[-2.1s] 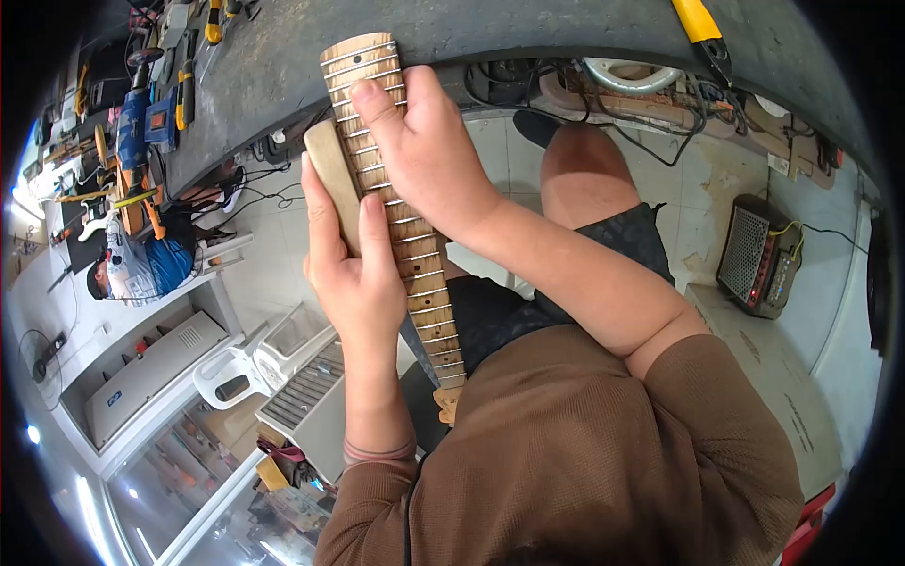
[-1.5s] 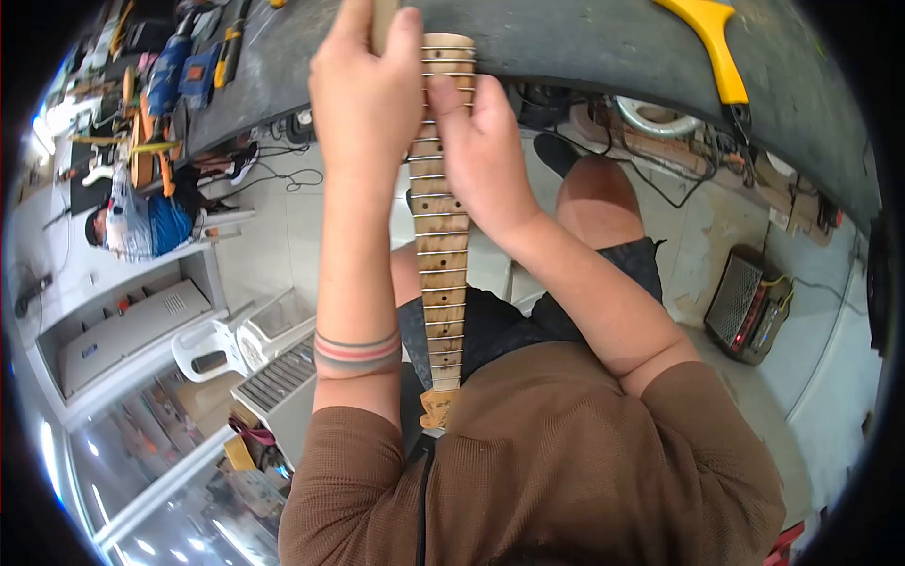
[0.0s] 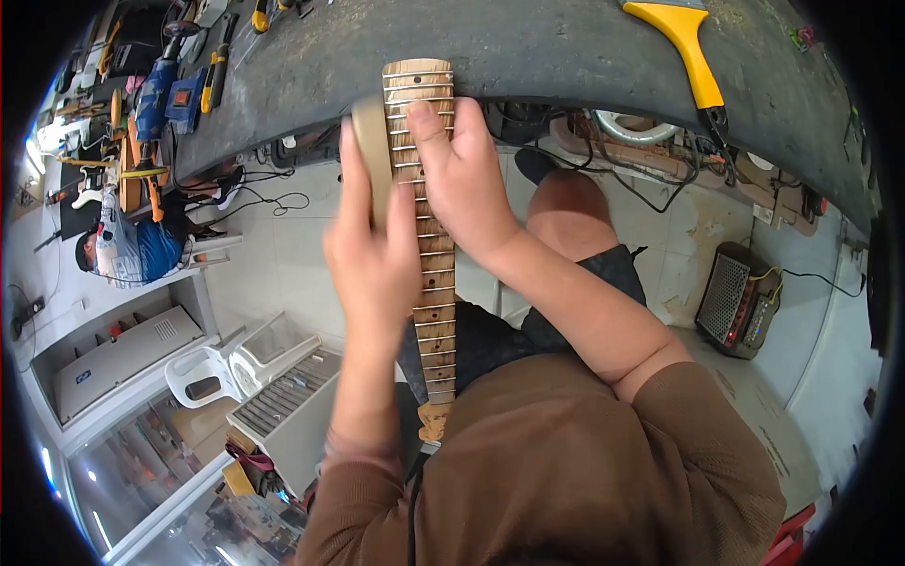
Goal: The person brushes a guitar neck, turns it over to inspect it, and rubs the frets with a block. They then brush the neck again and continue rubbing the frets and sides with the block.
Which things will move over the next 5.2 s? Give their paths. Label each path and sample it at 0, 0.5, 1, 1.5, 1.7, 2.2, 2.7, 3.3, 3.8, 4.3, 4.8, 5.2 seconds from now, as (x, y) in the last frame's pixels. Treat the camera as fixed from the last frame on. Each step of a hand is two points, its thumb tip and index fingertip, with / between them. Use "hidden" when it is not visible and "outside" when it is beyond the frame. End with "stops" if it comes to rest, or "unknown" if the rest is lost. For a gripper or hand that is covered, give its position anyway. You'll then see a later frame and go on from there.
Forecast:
wooden guitar neck: (433, 259) (428, 256) (428, 257) (425, 256) (445, 260) (447, 243) (446, 236) (448, 230) (448, 228) (448, 244) (441, 258) (425, 260)
long beige sanding block: (372, 156) (366, 43) (364, 53) (315, 13) (328, 9) (345, 21) (345, 22) (346, 18) (346, 19) (337, 35) (263, 62) (362, 189)
left hand: (400, 175)/(349, 115) (394, 85)/(348, 45) (395, 81)/(358, 37) outside (333, 13)/outside (354, 38)/outside (353, 38)/outside (360, 31)/outside (361, 31)/outside (354, 36)/outside (288, 62)/(287, 42) (391, 201)/(332, 149)
right hand: (416, 96)/(427, 118) (413, 98)/(428, 119) (414, 101)/(429, 125) (419, 99)/(423, 121) (463, 88)/(418, 118) (488, 80)/(429, 126) (489, 81)/(428, 125) (491, 79)/(428, 134) (491, 79)/(424, 138) (490, 81)/(427, 135) (475, 81)/(412, 131) (425, 96)/(418, 122)

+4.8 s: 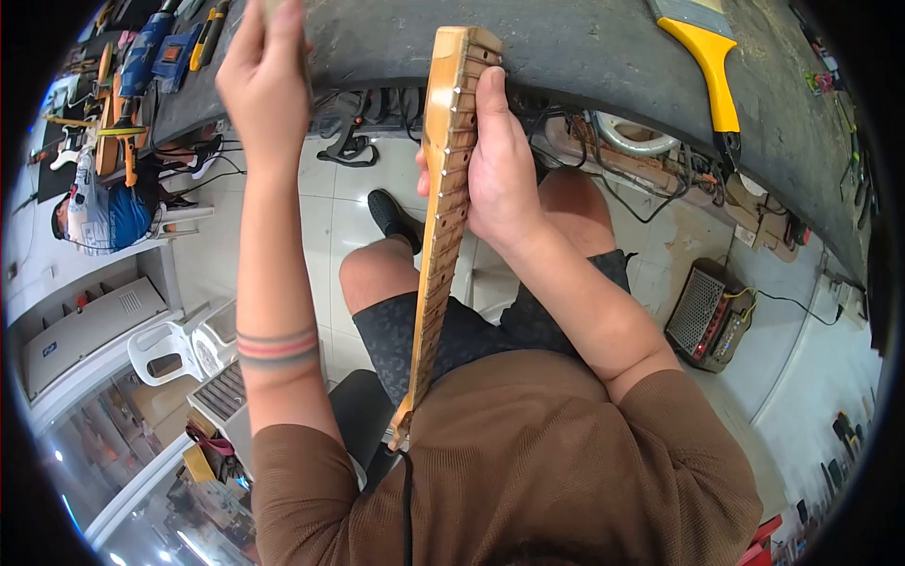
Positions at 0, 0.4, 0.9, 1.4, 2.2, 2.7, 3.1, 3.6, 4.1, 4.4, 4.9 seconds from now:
wooden guitar neck: (441, 248) (419, 249) (425, 243) (428, 246) (427, 242) (427, 241) (423, 238) (414, 240) (418, 237) (415, 242) (414, 254)
long beige sanding block: (271, 11) (361, 157) (371, 171) (369, 144) (372, 188) (378, 102) (379, 98) (396, 12) (385, 53) (397, 1) outside
left hand: (301, 14)/outside (392, 180)/(333, 115) (405, 198)/(357, 133) (412, 170)/(364, 101) (406, 176)/(361, 108) (409, 126)/(368, 57) (410, 121)/(367, 51) (419, 36)/outside (412, 82)/(377, 18) (421, 50)/outside outside
right hand: (505, 64)/(423, 107) (448, 71)/(428, 99) (441, 71)/(439, 104) (445, 71)/(439, 105) (444, 70)/(436, 103) (442, 70)/(439, 101) (443, 74)/(438, 102) (438, 66)/(437, 95) (443, 70)/(436, 101) stops

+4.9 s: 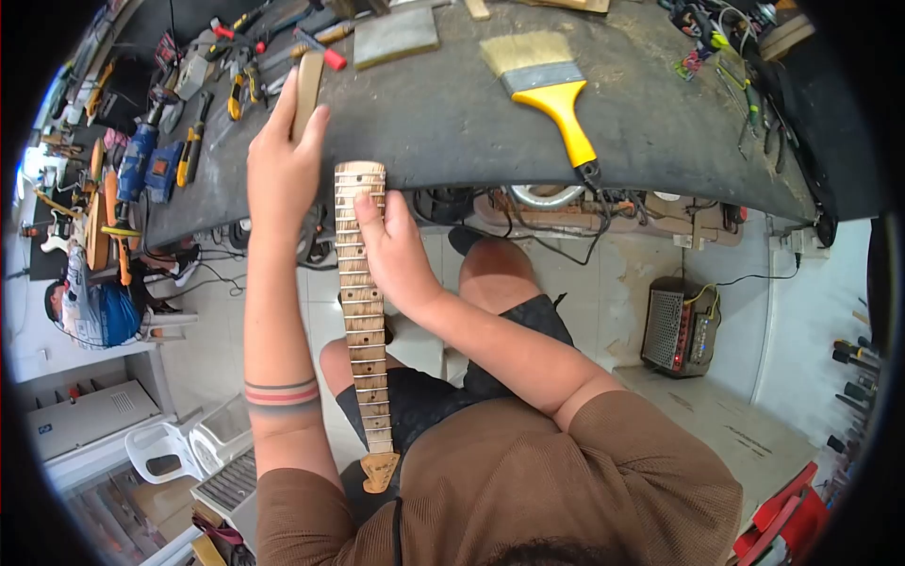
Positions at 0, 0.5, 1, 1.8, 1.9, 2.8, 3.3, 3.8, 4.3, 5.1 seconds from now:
wooden guitar neck: (363, 323) (408, 359) (408, 406) (420, 400) (421, 399) (447, 420) (475, 419) (324, 455) (311, 506) (315, 504)
long beige sanding block: (307, 93) (279, 160) stops
yellow-handled paintbrush: (552, 99) (561, 91) (410, 316) (365, 380) (373, 392) (369, 143) (335, 102) stops
left hand: (322, 114)/(295, 77) (552, 121)/(592, 113) (357, 290)/(355, 285) (346, 381)/(341, 381) (365, 392)/(361, 390) (370, 149)/(361, 111) (442, 355)/(433, 309) (320, 487)/(306, 472) (280, 500)/(269, 493) (266, 493)/(256, 482)
right hand: (362, 192)/(364, 209) (433, 218)/(416, 225) (472, 265)/(417, 279) (491, 268)/(442, 277) (493, 267)/(444, 277) (523, 294)/(463, 325) (575, 274)/(526, 310) (393, 394)/(343, 316) (401, 506)/(376, 502) (415, 520)/(396, 525)

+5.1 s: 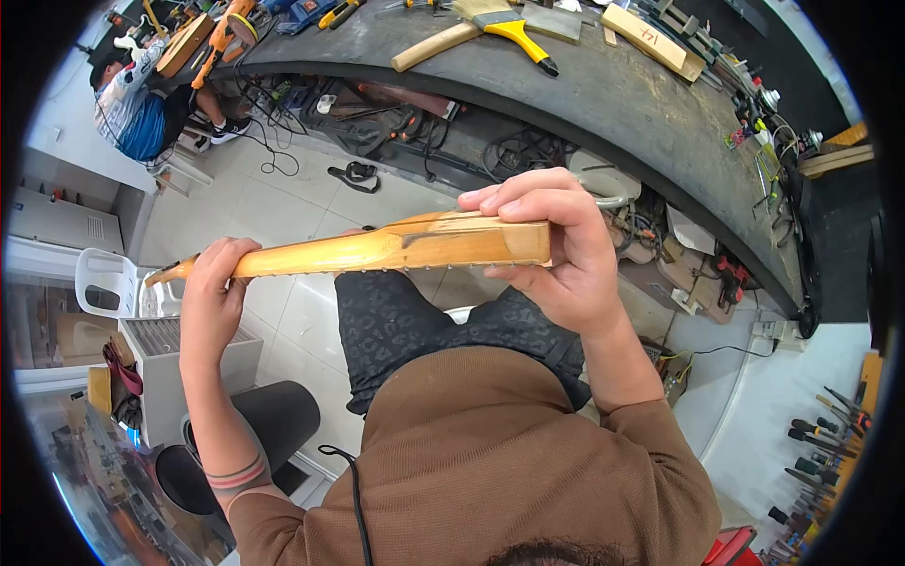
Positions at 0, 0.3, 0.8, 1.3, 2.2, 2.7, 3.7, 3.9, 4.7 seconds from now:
wooden guitar neck: (337, 255) (331, 250) (351, 255) (372, 233) (323, 216) (333, 229) (334, 245) (332, 245) (323, 263)
left hand: (247, 272)/(251, 248) (247, 282)/(246, 259) (273, 310)/(260, 273) (264, 292)/(255, 251) (231, 235)/(208, 213) (224, 264)/(208, 222) (223, 280)/(209, 234) (219, 283)/(204, 235) (223, 274)/(193, 265)
right hand: (478, 267)/(502, 208) (498, 242)/(510, 190) (563, 156)/(550, 165) (585, 144)/(555, 138) (548, 212)/(538, 145) (551, 187)/(544, 139) (556, 201)/(551, 175) (559, 200)/(557, 174) (455, 227)/(465, 197)

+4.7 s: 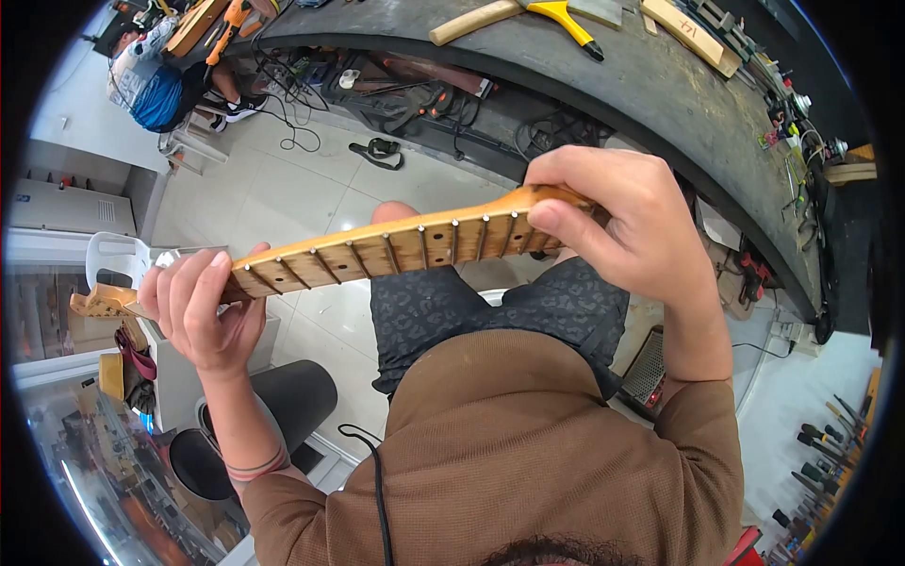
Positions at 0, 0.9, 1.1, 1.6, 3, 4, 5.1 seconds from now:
wooden guitar neck: (382, 249) (358, 274) (338, 248) (220, 170) (515, 211) (501, 240) (499, 249)
left hand: (252, 258)/(221, 251) (252, 226)/(231, 280) (244, 206)/(224, 227) (199, 184)/(213, 129) (473, 209)/(491, 202) (462, 285)/(506, 206) (405, 316)/(523, 200)
right hand: (535, 215)/(543, 183) (527, 277)/(568, 215) (535, 254)/(554, 209) (395, 296)/(387, 252) (646, 186)/(607, 135) (680, 194)/(620, 155) (681, 164)/(619, 133)

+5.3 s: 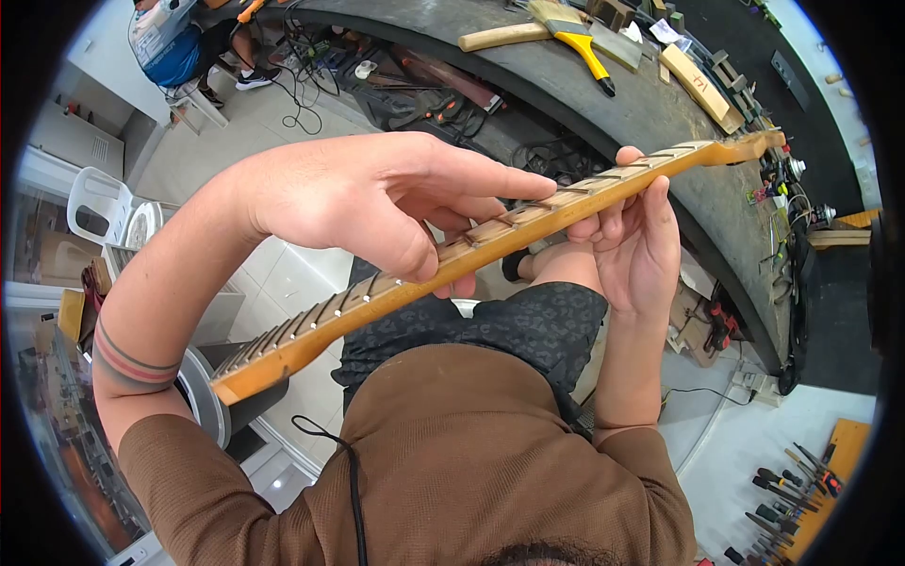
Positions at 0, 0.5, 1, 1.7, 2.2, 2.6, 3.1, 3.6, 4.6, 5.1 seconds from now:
wooden guitar neck: (509, 232) (497, 236) (479, 241) (451, 258) (453, 246) (460, 247) (466, 248) (554, 187) (567, 130) (414, 107)
left hand: (411, 277)/(542, 186) (398, 271)/(543, 186) (397, 269)/(534, 190) (402, 262)/(520, 206) (423, 243)/(517, 190) (437, 242)/(521, 182) (441, 253)/(520, 190) (198, 76)/(331, 35) (346, 96)/(321, 37) (404, 74)/(398, 58)
right hand: (669, 177)/(619, 144) (665, 173)/(612, 139) (661, 170)/(604, 138) (665, 169)/(610, 134) (659, 164)/(608, 131) (657, 161)/(608, 132) (655, 159)/(606, 136) (739, 183)/(695, 164) (785, 212)/(749, 169) (450, 242)/(434, 210)

